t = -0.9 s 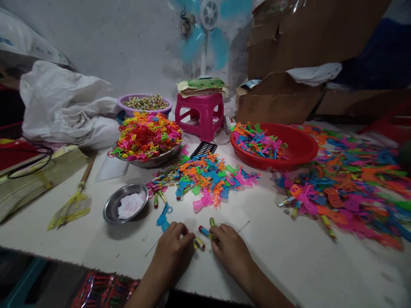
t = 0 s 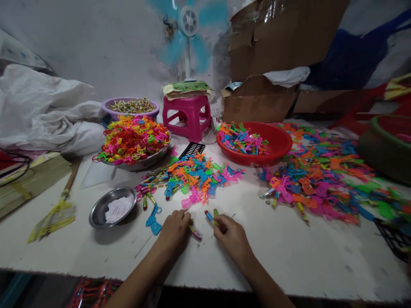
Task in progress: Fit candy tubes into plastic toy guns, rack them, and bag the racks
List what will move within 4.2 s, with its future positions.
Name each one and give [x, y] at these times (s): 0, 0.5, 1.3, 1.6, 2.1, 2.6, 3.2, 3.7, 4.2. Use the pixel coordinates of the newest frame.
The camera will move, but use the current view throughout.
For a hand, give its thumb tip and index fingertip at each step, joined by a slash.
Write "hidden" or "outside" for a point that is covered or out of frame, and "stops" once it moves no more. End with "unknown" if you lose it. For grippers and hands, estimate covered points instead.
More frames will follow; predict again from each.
bunch of colorful candy tubes: [195, 231] [199, 227] [168, 224] [186, 224] [181, 229] [196, 233] [199, 240] [199, 239] [180, 209]
orange plastic toy gun: hidden hidden [206, 193] [205, 224] [208, 227] [222, 233] [220, 230] [221, 230] [278, 205]
left hand: [187, 225]/[192, 224] [198, 232]/[197, 230] [182, 221]/[180, 221] [203, 224]/[199, 224] [202, 227]/[194, 228] [214, 231]/[207, 234] [212, 240]/[208, 240] [212, 240]/[207, 245] [187, 213]/[189, 205]
right hand: [218, 227]/[212, 221] [218, 222]/[213, 217] [215, 201]/[216, 205] [223, 226]/[227, 230] [221, 228]/[212, 212] [215, 227]/[206, 223] [212, 222]/[216, 234] [212, 225]/[215, 238] [276, 196]/[285, 203]

